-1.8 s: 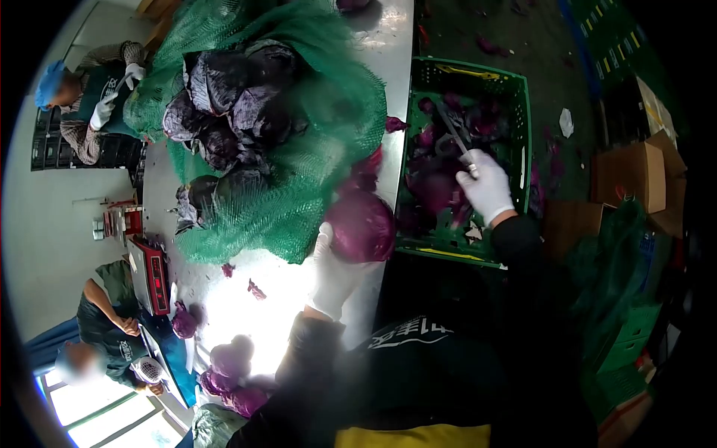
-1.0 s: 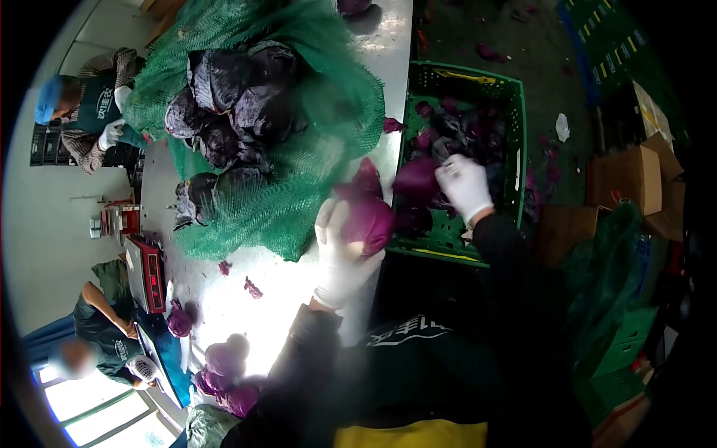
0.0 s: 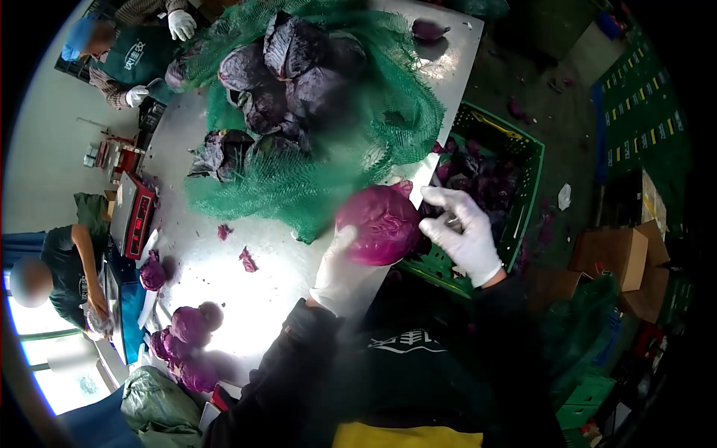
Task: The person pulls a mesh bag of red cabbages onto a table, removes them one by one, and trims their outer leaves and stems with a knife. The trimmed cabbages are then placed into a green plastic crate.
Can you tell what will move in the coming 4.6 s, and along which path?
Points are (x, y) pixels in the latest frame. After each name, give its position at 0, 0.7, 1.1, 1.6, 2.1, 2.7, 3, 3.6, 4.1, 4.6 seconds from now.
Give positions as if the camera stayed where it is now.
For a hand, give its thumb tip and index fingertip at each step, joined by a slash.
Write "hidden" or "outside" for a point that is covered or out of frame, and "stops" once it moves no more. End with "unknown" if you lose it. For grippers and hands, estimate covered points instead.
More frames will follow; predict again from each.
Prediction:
knife: (423, 185) (419, 221) (408, 243) (417, 227) (437, 202) (429, 206) (424, 208) (415, 213) (407, 240) hidden
red cabbage: (378, 225) (383, 241) (398, 242) (405, 239) (371, 249) (418, 231) (409, 235) (401, 240) (373, 239) (379, 232)
left hand: (354, 229)/(375, 202) (396, 271)/(364, 205) (414, 273)/(387, 209) (418, 265)/(399, 211) (378, 280)/(351, 224) (416, 265)/(408, 193) (403, 270)/(401, 199) (392, 271)/(405, 214) (381, 250)/(355, 204) (343, 219)/(367, 214)
right hand: (422, 226)/(426, 199) (426, 252)/(426, 222) (417, 262)/(432, 219) (430, 241)/(434, 210) (443, 218)/(438, 208) (426, 246)/(438, 220) (472, 198)/(474, 204) (426, 232)/(428, 219) (389, 267)/(401, 220) (461, 216)/(460, 213)

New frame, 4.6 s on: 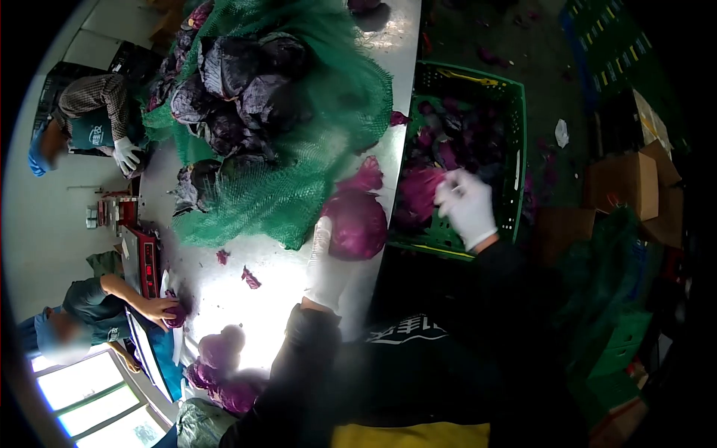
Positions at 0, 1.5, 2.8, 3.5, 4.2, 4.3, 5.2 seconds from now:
knife: hidden (381, 161) (352, 207) (398, 183) (387, 161) (383, 167) (449, 125)
red cabbage: (354, 224) (311, 263) (217, 354) stops
red cabbage: (231, 66) (231, 66) (231, 66) (240, 76) (352, 191) (351, 193) (343, 200)
left hand: (315, 221)/(341, 208) (290, 269)/(316, 230) (195, 131)/(195, 118) (246, 84)/(190, 57) (372, 202)/(343, 175) (370, 197)/(343, 170) (368, 208)/(351, 173)
right hand: (439, 185)/(438, 182) (381, 196)/(373, 168) (352, 235)/(342, 224) (399, 214)/(390, 207) (381, 198)/(392, 166) (390, 192)/(397, 171) (443, 142)/(458, 127)

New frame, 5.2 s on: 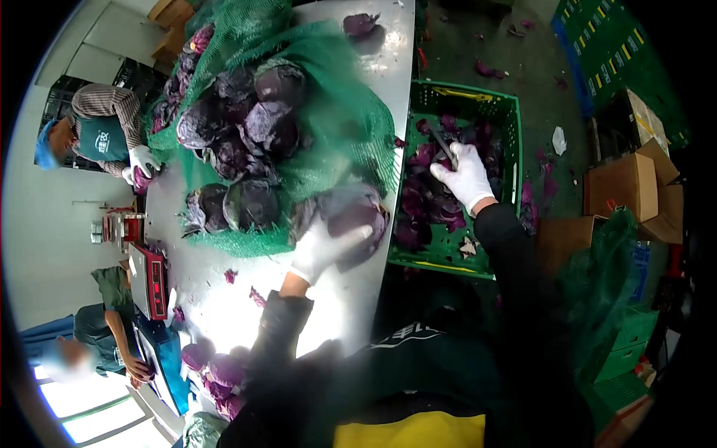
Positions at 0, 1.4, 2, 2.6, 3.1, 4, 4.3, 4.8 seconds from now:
knife: (444, 147) (382, 219) (398, 229) (389, 233) (380, 237) (436, 172) (380, 230) (402, 184)
red cabbage: (344, 224) (346, 233) (371, 238) (364, 244) (364, 248) (356, 245) (367, 237) (374, 231)
left hand: (367, 232)/(351, 199) (376, 269)/(357, 218) (391, 263)/(344, 214) (390, 267)/(342, 226) (389, 268)/(333, 233) (376, 264)/(332, 220) (390, 261)/(350, 205) (391, 259)/(357, 204)
right hand: (438, 164)/(452, 149) (393, 239)/(389, 195) (408, 240)/(405, 219) (391, 250)/(391, 218) (375, 255)/(387, 209) (437, 192)/(442, 185) (390, 244)/(389, 200) (412, 200)/(407, 180)

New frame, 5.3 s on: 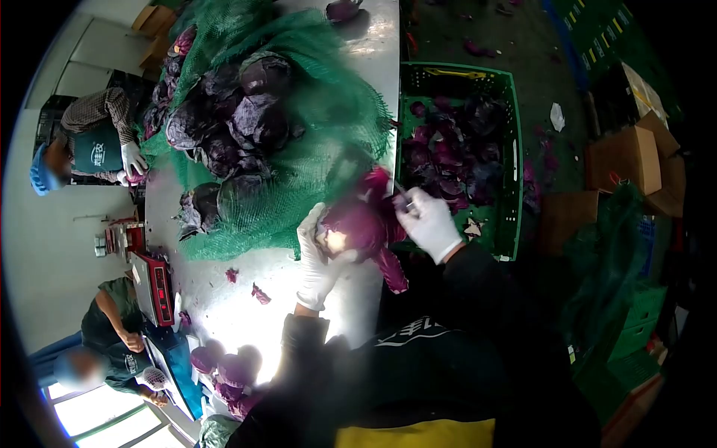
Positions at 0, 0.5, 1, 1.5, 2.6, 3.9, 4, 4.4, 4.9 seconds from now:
knife: (400, 192) (376, 195) (388, 183) (384, 196) (444, 159) (413, 152) (443, 132) (385, 193) (372, 180)
red cabbage: (352, 230) (353, 225) (361, 214) (363, 212) (357, 220) (339, 228) (339, 222) (350, 213) (355, 223)
left hand: (356, 253)/(320, 208) (362, 231)/(323, 208) (376, 248)/(335, 188) (395, 234)/(342, 183) (384, 247)/(326, 199) (319, 238)/(320, 213) (310, 229)/(323, 207) (309, 218)/(360, 195) (296, 220)/(337, 192)
right hand: (395, 209)/(401, 201) (372, 219)/(373, 194) (384, 222)/(385, 196) (391, 220)/(389, 184) (437, 188)/(442, 174) (408, 193)/(412, 180) (441, 160)/(448, 147) (371, 249)/(369, 168) (375, 253)/(378, 184)

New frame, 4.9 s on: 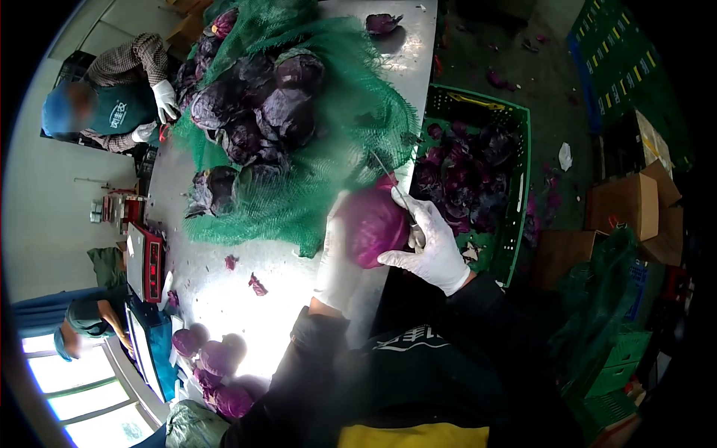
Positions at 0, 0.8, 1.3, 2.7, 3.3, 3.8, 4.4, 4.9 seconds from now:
knife: (395, 188) (401, 203) (372, 207) (387, 214) (379, 186) (430, 176) (476, 157) (407, 230)
red cabbage: (373, 226) (375, 246) (309, 254) hidden hidden hidden hidden hidden
red cabbage: (260, 187) (260, 187) (260, 187) (261, 179) (259, 190) (392, 222) (369, 224) (376, 224)
left hand: (320, 214)/(359, 195) (350, 250)/(344, 202) (261, 257)/(307, 233) (284, 210)/(254, 174) (225, 201)/(235, 198) (357, 193)/(360, 200) (385, 245)/(356, 199) (395, 243)/(362, 193)
right hand: (388, 257)/(400, 193) (406, 206)/(394, 235) (370, 228)/(370, 232) (389, 243)/(384, 238) (369, 227)/(371, 206) (421, 214)/(422, 191) (467, 177)/(477, 170) (415, 253)/(423, 246)

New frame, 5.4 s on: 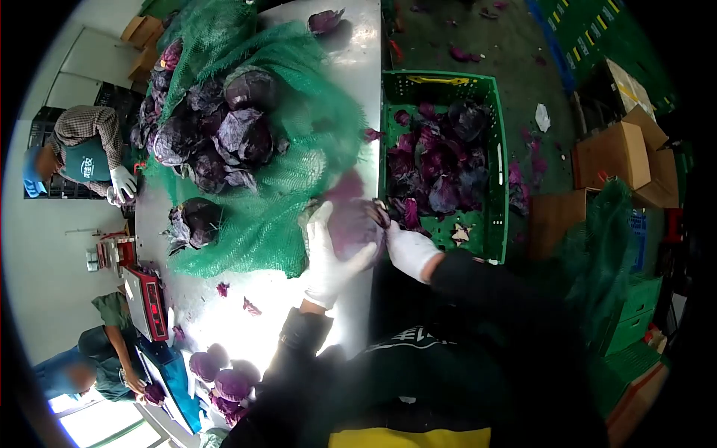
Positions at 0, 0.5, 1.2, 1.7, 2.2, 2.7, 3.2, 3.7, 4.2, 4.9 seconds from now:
knife: (383, 222) (366, 203) (405, 183) (365, 225) (387, 167) (362, 234) (364, 235) (391, 182) (389, 236) (350, 198)
red cabbage: (351, 230) (344, 235) (341, 239) (351, 234) (348, 236) (349, 233) (352, 238) (360, 247) (350, 246) (344, 232)
large purple cabbage leaf: hidden hidden hidden hidden (373, 201) (338, 190) (338, 190) (338, 190) (338, 190) hidden
left hand: (369, 248)/(329, 204) (361, 259)/(324, 217) (355, 253)/(316, 231) (373, 250)/(340, 204) (368, 258)/(331, 212) (380, 258)/(338, 209) (378, 259)/(335, 215) (373, 272)/(336, 231) (372, 268)/(321, 242) (364, 258)/(331, 204)
right hand: (390, 242)/(393, 229) (384, 230)/(373, 188) (412, 211)/(412, 192) (377, 236)/(368, 197) (401, 183)/(396, 169) (383, 250)/(381, 208) (384, 253)/(384, 209) (406, 197)/(403, 186) (371, 250)/(376, 225) (355, 219)/(347, 193)

